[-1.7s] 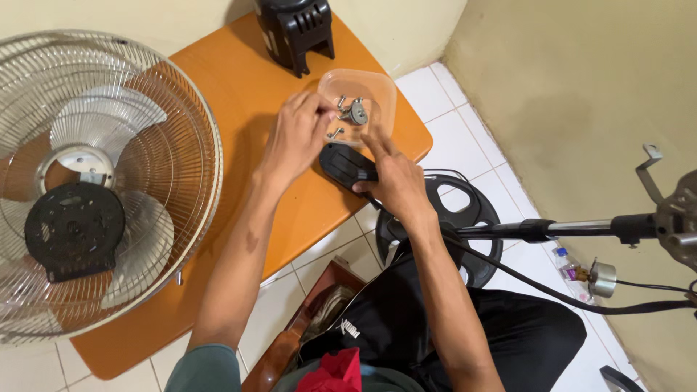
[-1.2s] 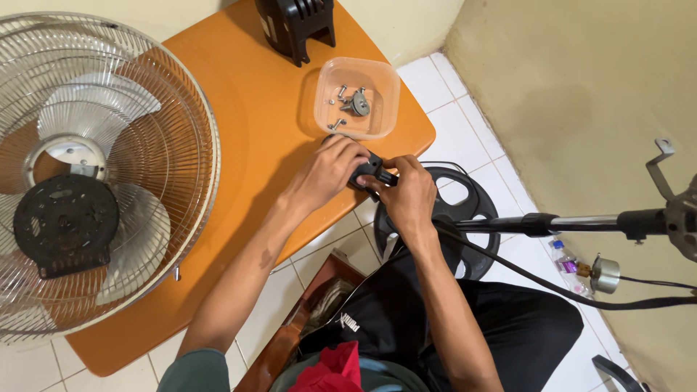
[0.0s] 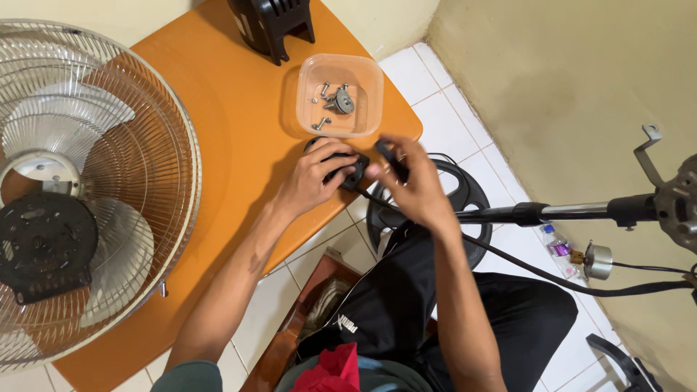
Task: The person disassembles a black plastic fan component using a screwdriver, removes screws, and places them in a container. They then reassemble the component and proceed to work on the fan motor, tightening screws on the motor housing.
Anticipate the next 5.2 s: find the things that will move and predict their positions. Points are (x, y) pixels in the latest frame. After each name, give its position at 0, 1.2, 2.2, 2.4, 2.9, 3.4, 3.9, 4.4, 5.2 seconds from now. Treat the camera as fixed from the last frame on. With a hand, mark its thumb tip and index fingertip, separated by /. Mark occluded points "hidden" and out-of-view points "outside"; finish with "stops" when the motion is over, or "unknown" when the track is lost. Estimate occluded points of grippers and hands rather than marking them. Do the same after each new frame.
black-handled screwdriver: (390, 157) (365, 149) (365, 144) (368, 146) (368, 148) (364, 146) (363, 140) (371, 145) (371, 144)
right hand: (369, 169)/(384, 140) (352, 159)/(367, 134) (366, 153)/(364, 121) (355, 151)/(365, 125) (356, 152)/(358, 121) (355, 155)/(358, 125) (357, 151)/(372, 132) (362, 146)/(372, 125) (353, 148)/(377, 130)

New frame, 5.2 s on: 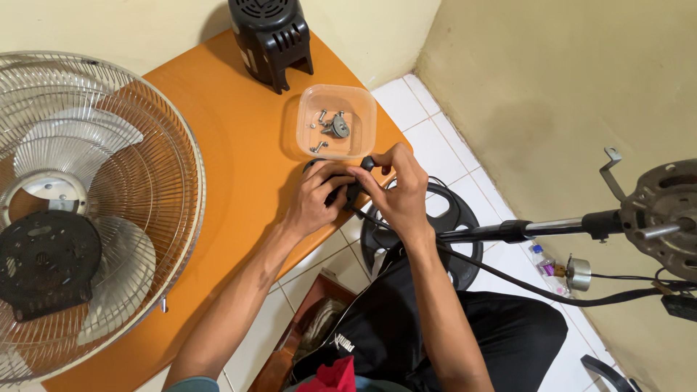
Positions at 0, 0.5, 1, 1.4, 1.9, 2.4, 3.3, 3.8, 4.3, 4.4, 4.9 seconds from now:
right hand: (350, 168)/(372, 151) (355, 166)/(375, 155) (357, 173)/(357, 148) (361, 171)/(363, 147) (357, 175)/(377, 158) (356, 179)/(357, 153) (369, 172)/(363, 145) (358, 174)/(374, 151) (361, 178)/(369, 163) (359, 172)/(380, 164) (363, 178)/(358, 160)

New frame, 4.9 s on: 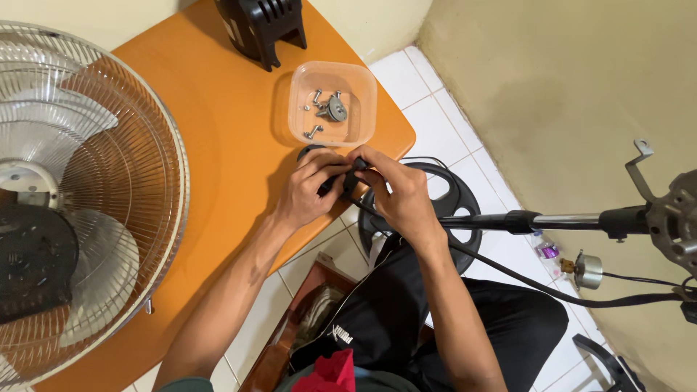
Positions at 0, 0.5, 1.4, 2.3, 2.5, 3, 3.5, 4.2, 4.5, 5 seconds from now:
black-handled screwdriver: (358, 166) (365, 157) (367, 162) (360, 164) (360, 162) (396, 156) (386, 149) (354, 142) (342, 138) (359, 132)
clear plastic container of screws: (332, 105) (332, 105) (332, 105) (332, 105) (332, 105) (332, 105) (341, 111) (344, 108) (349, 113) (355, 122)
left hand: (342, 176)/(347, 166) (340, 178)/(344, 166) (340, 177)/(345, 166) (340, 179)/(345, 167) (341, 179)/(344, 167) (334, 179)/(329, 157) (332, 185)/(312, 133) (331, 184)/(314, 142) (330, 185)/(312, 147) (331, 183)/(316, 150)
right hand: (360, 171)/(355, 152) (356, 164)/(371, 133) (367, 166)/(373, 142) (367, 170)/(365, 146) (355, 170)/(365, 146) (382, 151)/(388, 141) (372, 144)/(376, 144) (345, 149)/(347, 135) (340, 139)/(335, 132) (352, 137)/(350, 125)

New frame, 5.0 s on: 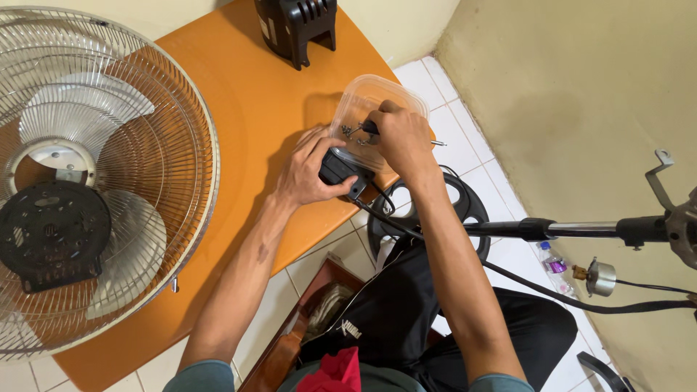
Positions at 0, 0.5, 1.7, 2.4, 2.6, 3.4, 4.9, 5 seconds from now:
black plastic fan switch housing: (342, 171) (344, 172) (344, 172) (345, 171) (346, 172) (345, 165) (350, 156) (350, 155)
black-handled screwdriver: (381, 130) (370, 140) (391, 134) (391, 129) (373, 142) (372, 126) (391, 179) (390, 180)
left hand: (351, 178)/(339, 145) (352, 179)/(341, 146) (353, 178)/(344, 141) (353, 178)/(346, 141) (353, 179)/(343, 142) (352, 170)/(342, 127) (355, 177)/(357, 173) (353, 181)/(358, 176)
right hand: (374, 135)/(373, 123) (348, 147)/(366, 138) (381, 139)/(390, 133) (388, 132)/(387, 117) (357, 150)/(370, 138) (366, 126)/(373, 123) (374, 174)/(374, 167) (373, 175)/(375, 167)

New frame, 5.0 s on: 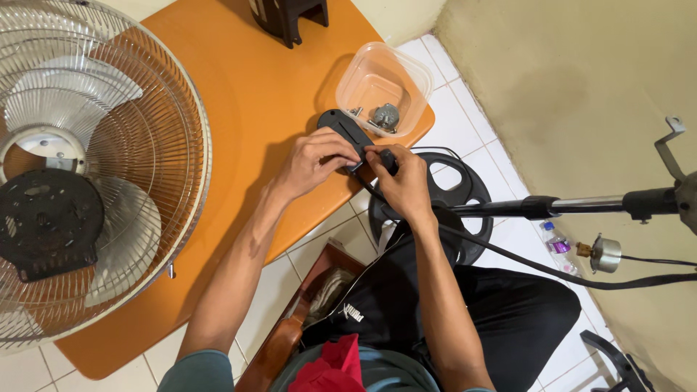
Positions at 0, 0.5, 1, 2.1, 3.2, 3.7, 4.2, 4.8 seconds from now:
black-handled screwdriver: (388, 161) (388, 162) (401, 135) (367, 131) (365, 143) (361, 141) (369, 141) (372, 145)
left hand: (350, 163)/(354, 157) (352, 166)/(358, 154) (349, 153)/(357, 144) (356, 155)/(354, 142) (355, 167)/(354, 142) (351, 156)/(359, 145) (359, 160)/(363, 142) (362, 171)/(362, 146)
right hand: (370, 156)/(372, 148) (369, 157)/(370, 150) (395, 136)/(386, 124) (352, 143)/(347, 113) (350, 160)/(363, 144) (363, 153)/(365, 118) (360, 157)/(360, 130) (354, 156)/(368, 136)

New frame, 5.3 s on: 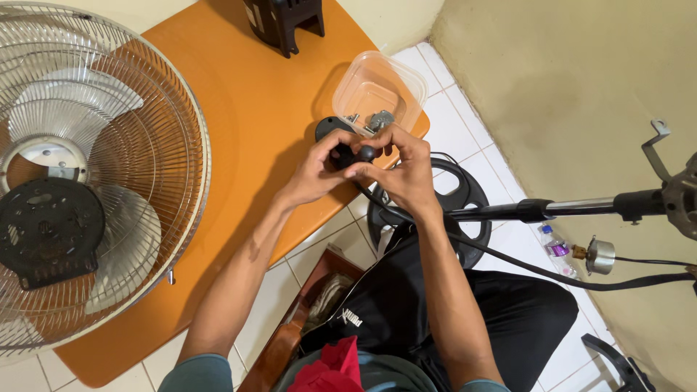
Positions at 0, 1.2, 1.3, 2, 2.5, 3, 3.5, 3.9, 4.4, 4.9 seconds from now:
right hand: (347, 170)/(366, 150) (349, 164)/(358, 144) (352, 165)/(352, 141) (358, 164)/(356, 147) (359, 166)/(355, 147) (349, 165)/(364, 147) (358, 162)/(361, 145) (358, 165)/(357, 145) (352, 161)/(371, 147) (354, 163)/(360, 146)

